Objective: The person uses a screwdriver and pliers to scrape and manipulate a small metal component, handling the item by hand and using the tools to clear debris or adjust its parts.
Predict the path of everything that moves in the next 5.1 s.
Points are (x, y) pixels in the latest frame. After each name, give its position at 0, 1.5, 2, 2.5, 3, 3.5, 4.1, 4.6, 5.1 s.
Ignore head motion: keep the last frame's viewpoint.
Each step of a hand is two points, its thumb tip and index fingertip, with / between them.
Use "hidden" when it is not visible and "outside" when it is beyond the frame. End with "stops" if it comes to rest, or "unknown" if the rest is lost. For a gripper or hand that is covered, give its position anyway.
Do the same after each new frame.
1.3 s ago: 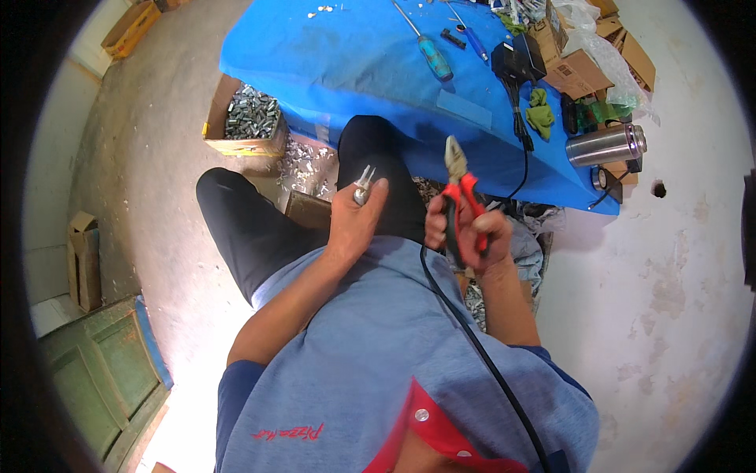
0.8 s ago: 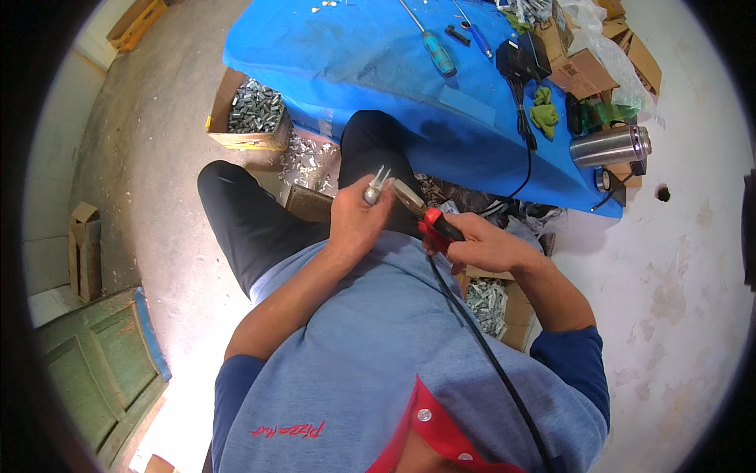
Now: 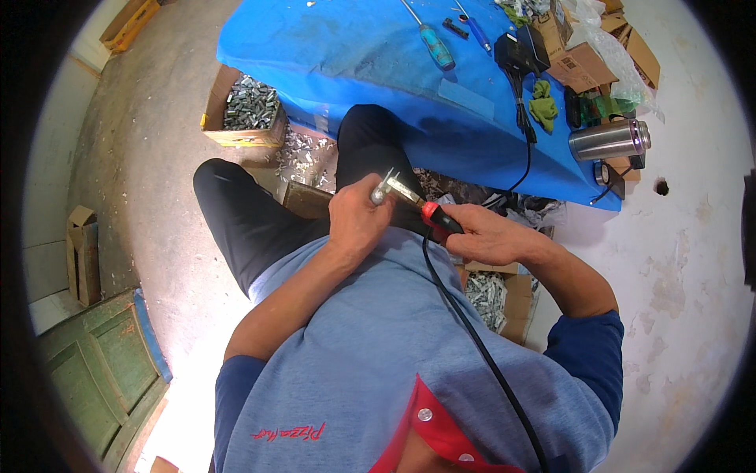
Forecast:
red and black pliers: (428, 209) (428, 186) (437, 190) (436, 200) (436, 200) (436, 180) (430, 185) (415, 192) (413, 195)
small cylindrical metal component with tabs: (379, 193) (379, 175) (379, 192) (390, 208) (385, 189) (380, 183) (356, 180) (365, 178) (367, 179)
left hand: (392, 194)/(382, 193) (378, 169)/(376, 206) (378, 179)/(367, 216) (341, 150)/(337, 188) (371, 175)/(371, 212) (371, 168)/(362, 210) (347, 167)/(360, 206) (373, 181)/(367, 203) (378, 184)/(361, 201)
right hand: (451, 242)/(447, 236) (442, 214)/(432, 185) (458, 212)/(457, 183) (470, 226)/(467, 221) (463, 228)/(437, 228) (444, 194)/(443, 164) (444, 219)/(432, 212) (433, 227)/(425, 219) (428, 230)/(421, 225)

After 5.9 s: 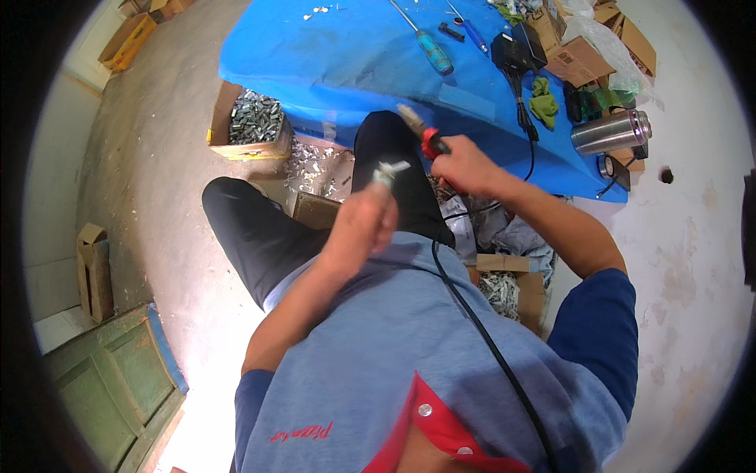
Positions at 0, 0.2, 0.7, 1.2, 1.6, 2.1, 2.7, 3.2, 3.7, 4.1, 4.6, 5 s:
red and black pliers: (430, 141) (443, 151) (420, 186) (413, 174) (406, 176) (402, 184) (409, 178) (405, 184) stops
small cylindrical metal component with tabs: (382, 181) (364, 175) (359, 177) (362, 182) (365, 182) (361, 180) (363, 181) (358, 180) (358, 181) (359, 187) (347, 189) (359, 189)
left hand: (381, 179)/(382, 218) (362, 175)/(373, 213) (366, 181)/(371, 209) (374, 188)/(367, 207) (379, 188)/(362, 208) (373, 183)/(366, 203) (377, 184)/(371, 202) (374, 184)/(364, 202) (371, 184)/(360, 204) (380, 186)/(379, 200) (365, 189)/(366, 194) (374, 191)/(362, 196)
right hand: (440, 175)/(433, 165) (455, 182)/(439, 172) (442, 215)/(428, 186) (431, 201)/(428, 153) (423, 203)/(421, 159) (418, 209)/(409, 195) (424, 204)/(421, 168) (418, 213)/(418, 173) (410, 208)/(413, 168) (410, 209)/(400, 181) (422, 212)/(415, 166) (416, 209)/(416, 162)

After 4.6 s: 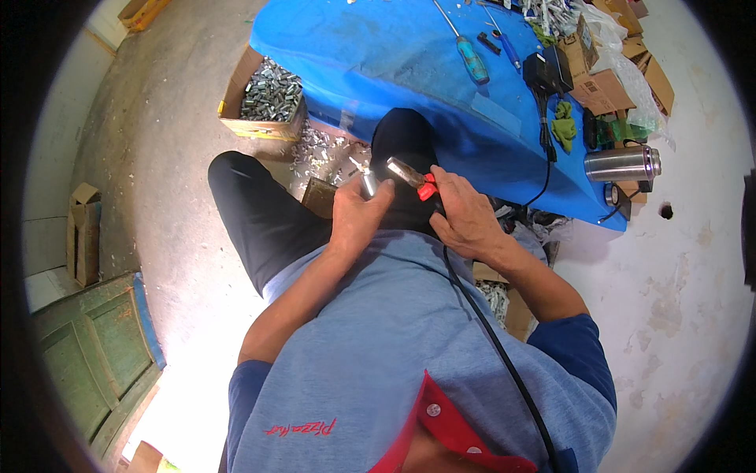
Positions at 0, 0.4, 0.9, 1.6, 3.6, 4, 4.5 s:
red and black pliers: (426, 186) (424, 184) (420, 185) (417, 202) (417, 194) (417, 197) (421, 212)
small cylindrical metal component with tabs: (369, 182) (380, 184) (381, 183) (379, 186) (382, 185) (381, 188) (378, 194)
right hand: (440, 215)/(439, 168) (435, 211)/(441, 165) (430, 214)/(436, 169) (428, 228)/(412, 217) (430, 222)/(428, 182) (430, 222)/(422, 191) (442, 240)/(413, 229)

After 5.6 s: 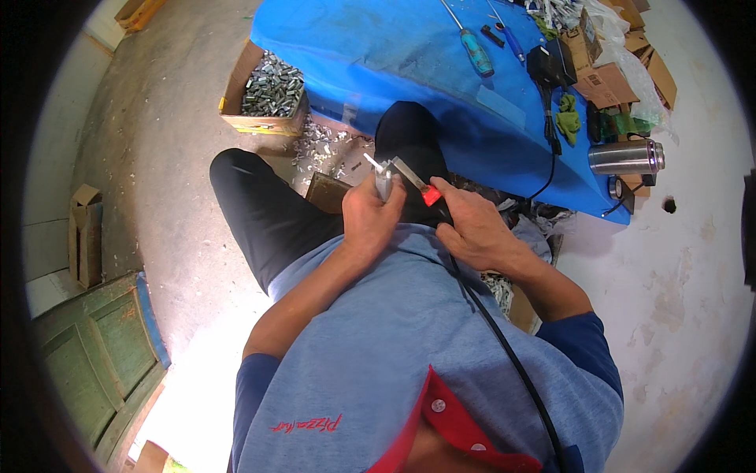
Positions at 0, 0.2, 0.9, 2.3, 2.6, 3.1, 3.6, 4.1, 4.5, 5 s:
red and black pliers: (430, 194) (428, 191) (421, 194) (421, 201) (418, 199) (418, 205) (424, 212) (441, 195) (437, 191) (440, 185)
left hand: (398, 180)/(392, 189) (400, 180)/(392, 187) (400, 184)/(392, 189) (396, 184)/(387, 196) (396, 184)/(386, 194) (390, 189)/(385, 199) (390, 187)/(391, 198) (398, 188)/(387, 199) (399, 196)/(392, 198) (404, 191)/(390, 204)
right hand: (446, 225)/(439, 179) (441, 221)/(441, 177) (436, 223)/(428, 183) (435, 231)/(429, 188) (432, 228)/(427, 184) (432, 231)/(414, 211) (446, 241)/(409, 222) (464, 217)/(444, 188) (464, 209)/(448, 181) (471, 202)/(450, 172)

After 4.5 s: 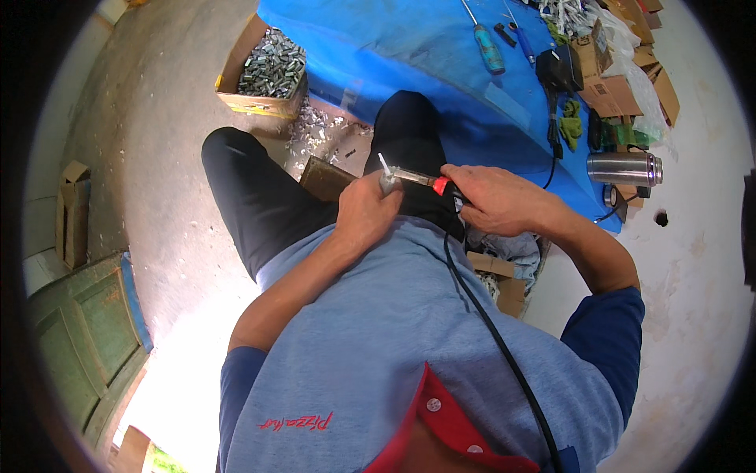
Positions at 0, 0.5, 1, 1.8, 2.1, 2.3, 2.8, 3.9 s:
red and black pliers: (438, 184) (443, 179) (447, 182) (430, 201) (431, 209) (431, 248) (424, 193) (414, 196)
small cylindrical metal component with tabs: (387, 182) (389, 183) (393, 189) (377, 192) (375, 192) (362, 176) (375, 181) (373, 180)
left hand: (399, 187)/(391, 189) (405, 182)/(389, 195) (407, 188)/(394, 200) (402, 195)/(406, 205) (405, 200)/(410, 209) (394, 187)/(385, 204) (395, 185)/(390, 202) (390, 184)/(393, 197)
right hand: (466, 205)/(451, 175) (473, 199)/(454, 167) (475, 200)/(457, 183) (453, 228)/(426, 216) (466, 236)/(418, 236) (471, 254)/(418, 259) (444, 221)/(418, 191) (431, 220)/(407, 197)

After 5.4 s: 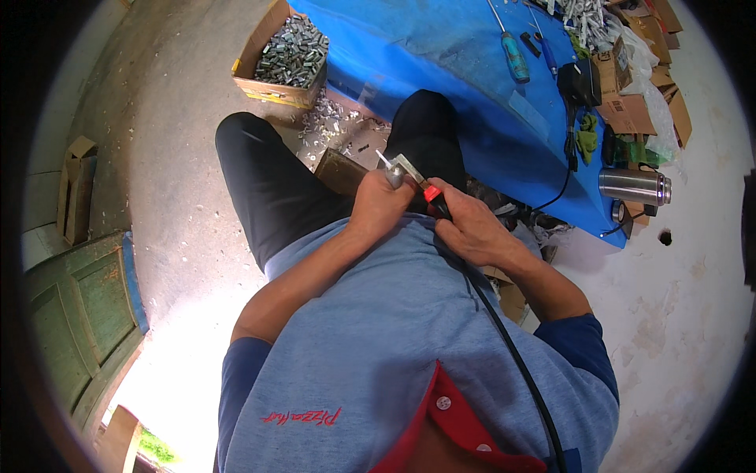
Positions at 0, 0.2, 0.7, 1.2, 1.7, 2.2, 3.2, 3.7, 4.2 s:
red and black pliers: (430, 192) (430, 197) (443, 231) (430, 199) (424, 195) (433, 212) (434, 195) (443, 192) (449, 189)
right hand: (443, 220)/(430, 186) (443, 222)/(427, 202) (473, 245)/(426, 240) (443, 227)/(428, 194) (433, 225)/(427, 182) (456, 237)/(419, 230) (446, 221)/(441, 174) (452, 216)/(453, 169) (470, 211)/(458, 162)

